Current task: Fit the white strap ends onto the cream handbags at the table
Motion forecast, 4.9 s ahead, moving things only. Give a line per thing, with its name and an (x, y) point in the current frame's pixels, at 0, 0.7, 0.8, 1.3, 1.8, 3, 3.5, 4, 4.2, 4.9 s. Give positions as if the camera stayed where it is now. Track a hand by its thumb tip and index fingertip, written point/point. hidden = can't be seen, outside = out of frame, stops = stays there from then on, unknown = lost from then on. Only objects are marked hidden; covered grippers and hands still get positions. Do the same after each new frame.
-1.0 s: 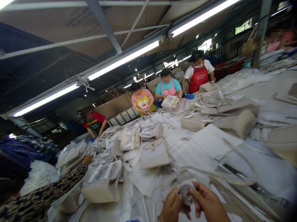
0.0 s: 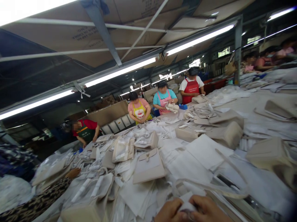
coiled cream strap with white wrapping: (187, 208) (189, 221) outside (181, 203) (175, 191) hidden hidden (168, 187) (168, 184) (172, 194)
left hand: (188, 217)/(188, 215) (184, 219)/(183, 220) outside/(183, 221) (175, 199)/(180, 205) (172, 194)/(176, 198) (174, 200)/(172, 208) unknown

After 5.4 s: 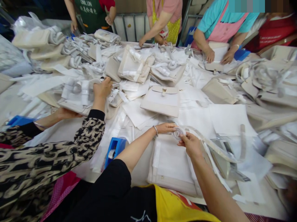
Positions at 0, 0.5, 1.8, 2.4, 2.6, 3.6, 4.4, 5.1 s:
coiled cream strap with white wrapping: (179, 134) (170, 138) (166, 142) (161, 150) (164, 154) (166, 156) (169, 155) (172, 157)
left hand: (177, 131)/(180, 130) (171, 134)/(172, 133) (165, 142)/(163, 140) (164, 153)/(160, 152) (167, 158)/(163, 150) (170, 155)/(168, 157) (172, 155)/(167, 156) (174, 157)/(170, 159)
right hand: (180, 135)/(180, 134) (168, 142)/(171, 139) (166, 146)/(165, 144) (168, 146)/(167, 147) (168, 155)/(166, 155) (168, 158)/(166, 160) (217, 177)/(215, 175) (208, 189)/(209, 187)

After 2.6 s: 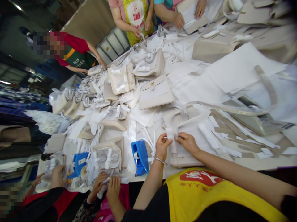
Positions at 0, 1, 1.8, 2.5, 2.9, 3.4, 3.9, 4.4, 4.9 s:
coiled cream strap with white wrapping: (171, 139) (177, 140) (179, 138) stops
left hand: (172, 141)/(168, 136) (178, 137)/(178, 140) (180, 137)/(179, 140) (183, 138)/(181, 141) (183, 138)/(181, 140) (181, 138)/(179, 141) stops
right hand: (176, 138)/(175, 139) (180, 140)/(180, 143) (245, 139)/(242, 138) (240, 155)/(241, 152) (245, 142)/(243, 143) (246, 150)/(239, 144) (242, 142)/(241, 144) (265, 131)/(267, 129) (257, 142)/(253, 136)

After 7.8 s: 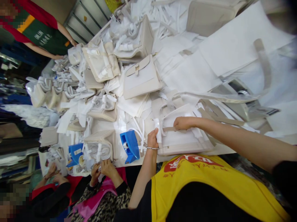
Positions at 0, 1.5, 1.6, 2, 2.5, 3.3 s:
tan paper strip with white tip: (169, 129) hidden hidden (162, 130) (159, 131) (155, 134)
left hand: (157, 129)/(159, 131) (160, 129)/(159, 127) (160, 129)/(159, 128) (160, 129)/(160, 128) (160, 129)/(162, 129) (159, 135)/(160, 128)

